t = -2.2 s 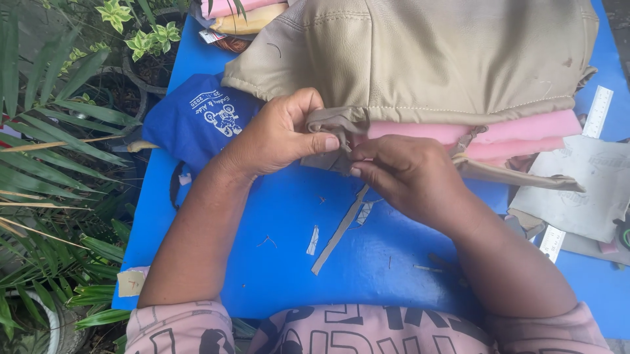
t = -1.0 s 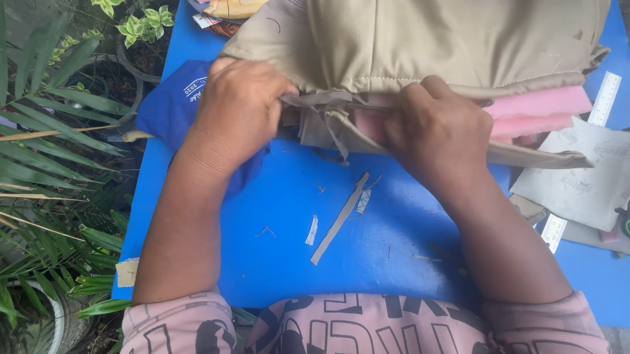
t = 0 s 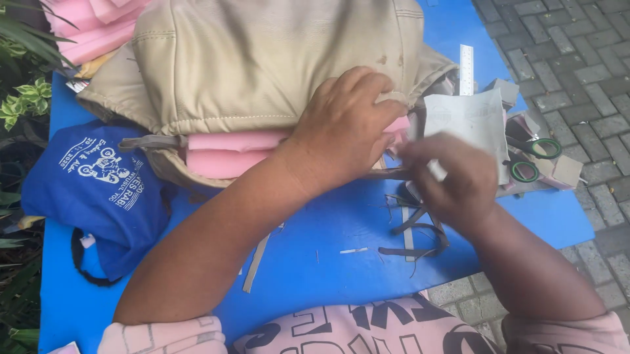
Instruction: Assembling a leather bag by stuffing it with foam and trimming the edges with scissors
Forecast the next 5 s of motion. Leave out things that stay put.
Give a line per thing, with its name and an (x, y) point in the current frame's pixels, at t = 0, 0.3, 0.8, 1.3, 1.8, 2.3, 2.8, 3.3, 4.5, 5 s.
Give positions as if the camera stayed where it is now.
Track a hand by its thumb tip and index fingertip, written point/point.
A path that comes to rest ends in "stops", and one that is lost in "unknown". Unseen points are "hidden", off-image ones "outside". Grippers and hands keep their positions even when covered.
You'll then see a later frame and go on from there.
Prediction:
beige leather bag: (276, 69) (279, 67) (274, 74) (276, 71) (286, 70) (294, 64) (287, 66) (282, 72) (270, 73) (275, 71)
left hand: (388, 136)/(399, 113) (400, 123)/(421, 84) (391, 112)/(403, 96) (416, 116)/(426, 98) (418, 140)/(418, 143) (417, 130)/(420, 153) (403, 180)/(408, 182) (407, 143)/(450, 118) (405, 139)/(402, 149) (405, 125)/(399, 140)
right hand: (405, 148)/(399, 159) (417, 101)/(424, 91) (397, 104)/(423, 70) (440, 152)/(425, 124) (449, 185)/(456, 179) (397, 226)/(394, 201) (403, 165)/(408, 149) (420, 148)/(414, 153) (417, 141)/(422, 137) (447, 137)/(456, 139)

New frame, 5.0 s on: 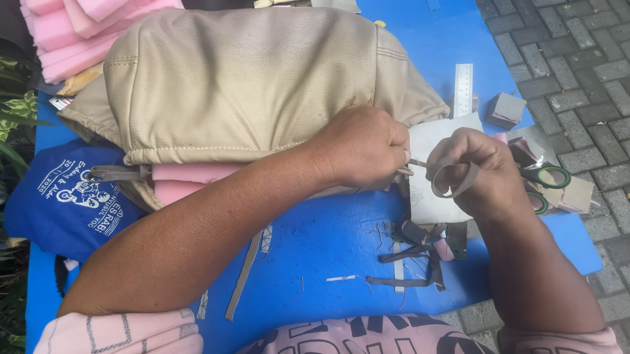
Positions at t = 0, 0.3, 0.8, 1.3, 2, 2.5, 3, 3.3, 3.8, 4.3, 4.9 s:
left hand: (397, 153)/(390, 168) (400, 159)/(399, 168) (416, 192)/(405, 160) (416, 161)/(399, 164) (407, 161)/(399, 162) (400, 166)/(403, 169) (397, 184)/(392, 183) (401, 175)/(391, 177) (398, 165)/(390, 168) (392, 164)/(383, 177) (397, 174)/(402, 181)
right hand: (441, 169)/(450, 170) (391, 198)/(390, 196) (405, 166)/(402, 160) (396, 168)/(407, 157) (429, 169)/(430, 147) (403, 197)/(400, 197) (408, 175)/(408, 177) (415, 187)/(422, 181) (475, 213)/(485, 215) (362, 281)/(363, 239) (387, 190)/(393, 177)

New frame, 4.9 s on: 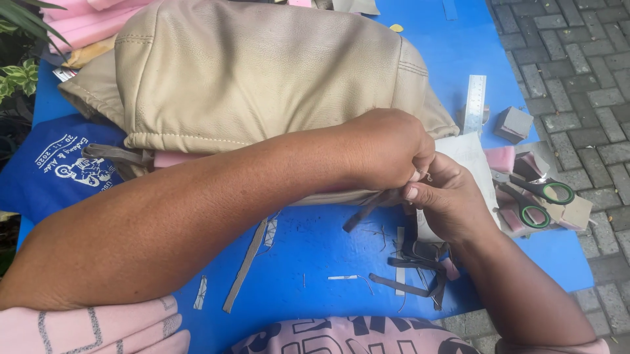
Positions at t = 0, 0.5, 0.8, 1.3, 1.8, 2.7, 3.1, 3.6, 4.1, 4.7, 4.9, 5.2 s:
left hand: (416, 174)/(420, 181) (421, 160)/(416, 169) (423, 161)/(414, 169) (424, 163)/(419, 167) (425, 163)/(422, 167) (412, 169)/(411, 173) (408, 163)/(410, 174) (388, 162)/(386, 171) (393, 169)/(392, 181) (409, 160)/(410, 171) (409, 158)/(406, 171) (412, 154)/(409, 167)
right hand: (400, 190)/(406, 178) (398, 167)/(406, 163) (404, 163)/(411, 164) (401, 173)/(393, 176) (388, 168)/(397, 151) (408, 174)/(419, 165) (427, 169)/(440, 168) (410, 170)/(418, 180) (416, 185)/(410, 183) (454, 161)/(473, 161) (445, 165)/(462, 145) (430, 174)/(432, 150)

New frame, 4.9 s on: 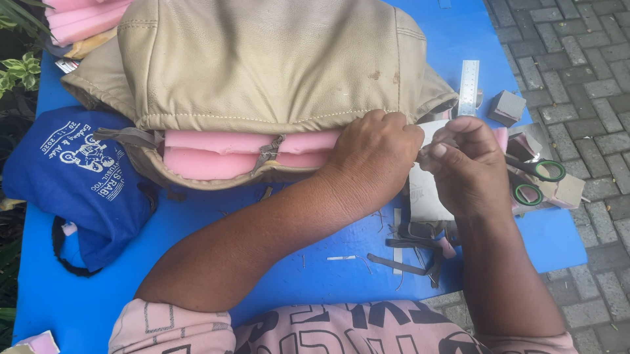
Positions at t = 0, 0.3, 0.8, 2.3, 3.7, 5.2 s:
beige leather bag: (271, 75) (268, 75) (266, 72) (260, 6) (264, 96) (265, 95)
left hand: (401, 141)/(399, 153) (403, 136)/(401, 148) (333, 112)/(338, 112) (148, 93)/(115, 52) (111, 130)/(120, 110) (122, 108)/(96, 78)
right hand: (436, 147)/(452, 127) (422, 157)/(424, 134) (442, 140)/(440, 127) (426, 38)/outside (411, 58)/(420, 70) (401, 94)/(404, 60)

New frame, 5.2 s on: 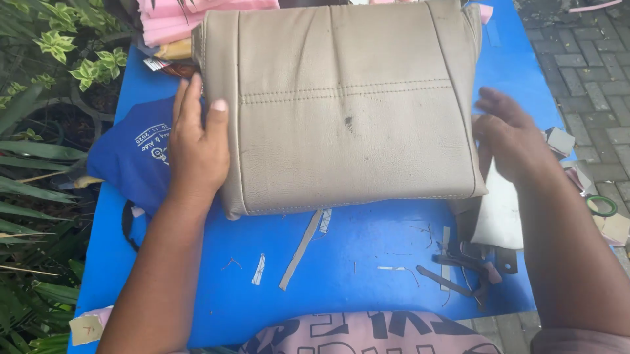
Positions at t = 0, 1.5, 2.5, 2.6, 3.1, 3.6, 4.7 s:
left hand: (222, 107)/(199, 79) (358, 153)/(340, 90) (367, 165)/(358, 112) (360, 156)/(355, 113) (361, 115)/(356, 118) stops
right hand: (469, 119)/(471, 89) (363, 166)/(372, 103) (363, 169)/(365, 118) stops

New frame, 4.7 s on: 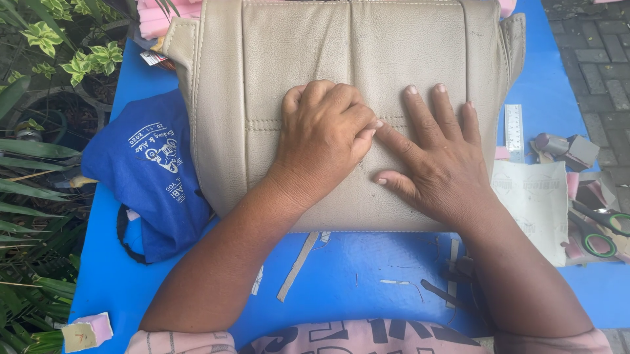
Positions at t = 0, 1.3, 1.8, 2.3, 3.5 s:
left hand: (372, 121)/(368, 128) (371, 123)/(370, 129) (372, 123)/(370, 129) (371, 125)/(368, 128) (338, 137)/(330, 127)
right hand: (374, 182)/(378, 123) (374, 183)/(379, 125) (374, 183)/(380, 125) (374, 183)/(376, 128) (378, 180)/(405, 103)

